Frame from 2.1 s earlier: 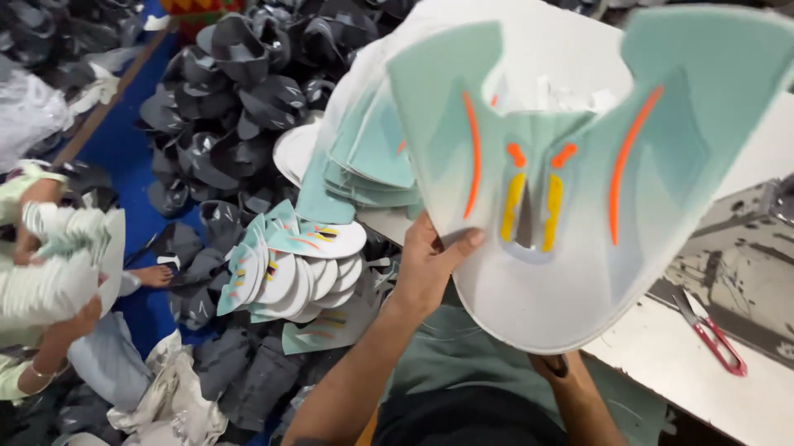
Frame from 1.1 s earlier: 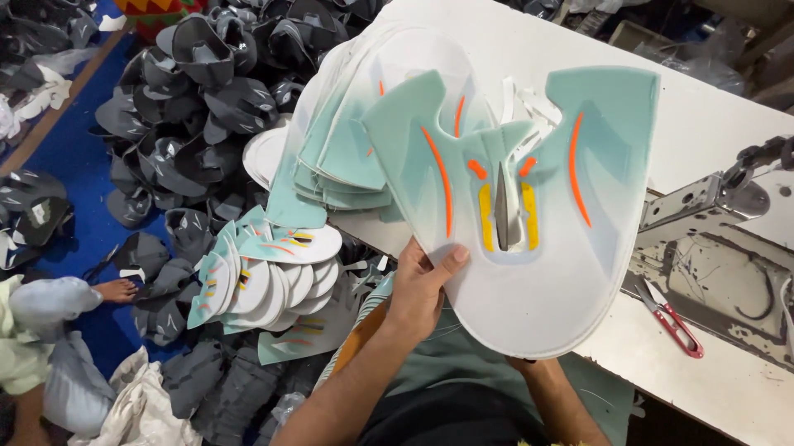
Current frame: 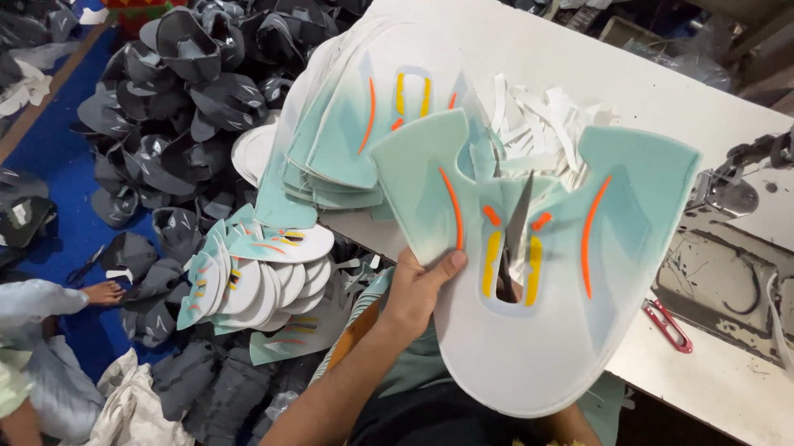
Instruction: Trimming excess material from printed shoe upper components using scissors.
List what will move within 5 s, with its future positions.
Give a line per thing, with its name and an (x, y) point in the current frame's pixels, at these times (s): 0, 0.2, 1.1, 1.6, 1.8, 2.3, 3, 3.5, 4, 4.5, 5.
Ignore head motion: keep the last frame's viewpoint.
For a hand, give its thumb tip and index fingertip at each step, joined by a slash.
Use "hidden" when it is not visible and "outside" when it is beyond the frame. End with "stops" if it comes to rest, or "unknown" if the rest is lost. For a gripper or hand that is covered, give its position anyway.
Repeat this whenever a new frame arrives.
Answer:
large black scissors: (510, 258) (504, 257) (508, 251) (511, 254) (504, 264) (490, 256) (512, 254) (516, 251) (499, 239) (494, 246) (495, 259)
mint and white shoe upper: (519, 263) (513, 263) (485, 282) (490, 284) (493, 286) (156, 151) (242, 255) (242, 255) (242, 255) (242, 255) hidden
mint and white shoe upper: (409, 99) (409, 99) (409, 99) (409, 99) (409, 99) (409, 99) (409, 99) (358, 89) (442, 145) (453, 159) (468, 174)
left hand: (459, 254)/(463, 239) (457, 253)/(464, 240) (440, 245)/(450, 223) (451, 256)/(462, 231) (450, 257)/(456, 229) (130, 191)/(94, 181) (374, 143)/(322, 119) (329, 192)/(312, 160) (407, 215)/(401, 190) (426, 228)/(421, 207) (430, 230)/(427, 204)
right hand: (523, 303)/(507, 283) (527, 304)/(510, 283) (493, 291)/(492, 274) (511, 314)/(516, 300) (509, 309)/(516, 298) (472, 294)/(483, 303) (496, 286)/(496, 301) (506, 280)/(500, 302) (481, 335)/(457, 316) (480, 320)/(477, 297) (485, 312)/(481, 306)

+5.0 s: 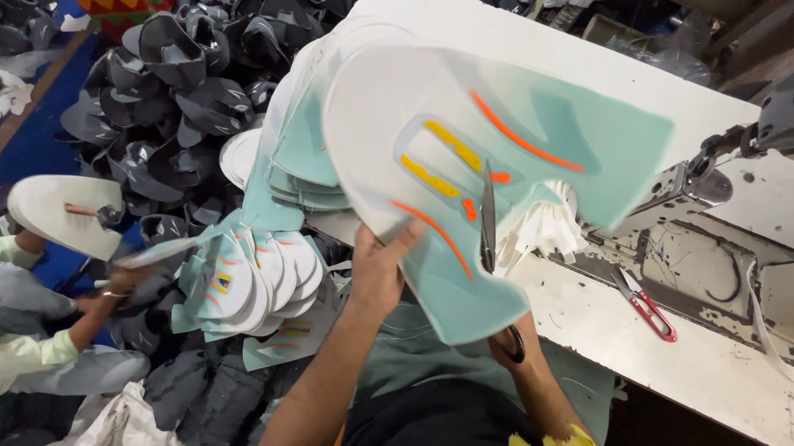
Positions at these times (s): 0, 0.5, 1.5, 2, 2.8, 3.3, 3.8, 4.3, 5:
large black scissors: (488, 254) (500, 256) (495, 266) (484, 260) (487, 272) (490, 273) (488, 270) (475, 212) (469, 204)
mint and white shoe upper: (453, 167) (471, 173) (484, 192) (480, 189) (487, 217) (487, 239) (488, 245) (496, 233) (504, 209)
left hand: (420, 226)/(417, 201) (427, 226)/(430, 210) (424, 223)/(426, 200) (418, 194)/(413, 164) (426, 217)/(424, 189) (430, 214)/(426, 184) (431, 222)/(425, 190) (420, 220)/(410, 180) (414, 235)/(399, 194)
right hand: (479, 307)/(475, 302) (493, 301)/(491, 302) (488, 316)/(491, 309) (473, 310)/(469, 309) (472, 308)/(475, 312) (477, 311)/(464, 304) (469, 310)/(467, 288) (480, 310)/(485, 274) (489, 300)/(484, 280)

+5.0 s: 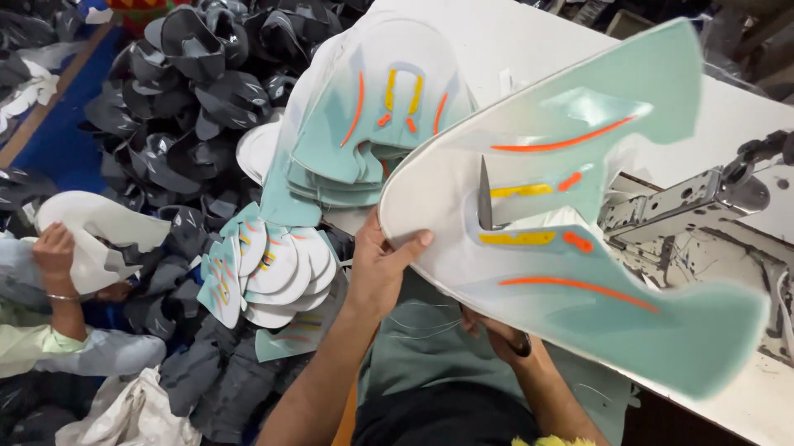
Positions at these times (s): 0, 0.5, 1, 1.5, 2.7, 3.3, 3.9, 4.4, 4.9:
large black scissors: (485, 211) (492, 223) (503, 224) (504, 215) (503, 244) (508, 255) (504, 248) (507, 252) (511, 255)
mint and white shoe upper: (524, 217) (529, 230) (535, 213) (511, 194) (511, 239) (502, 270) (483, 277) (430, 228) (227, 228)
left hand: (433, 239)/(419, 198) (429, 229)/(426, 194) (454, 233)/(454, 200) (458, 223)/(457, 202) (454, 245)/(457, 232) (449, 247)/(454, 231) (441, 248)/(447, 230) (360, 232)/(351, 207) (254, 228)/(177, 217)
right hand: (502, 309)/(497, 288) (495, 317)/(486, 300) (503, 325)/(490, 313) (500, 326)/(490, 315) (522, 284)/(501, 260) (517, 284)/(495, 270) (500, 286)/(494, 284) (480, 300)/(485, 307) (492, 287)/(492, 300)

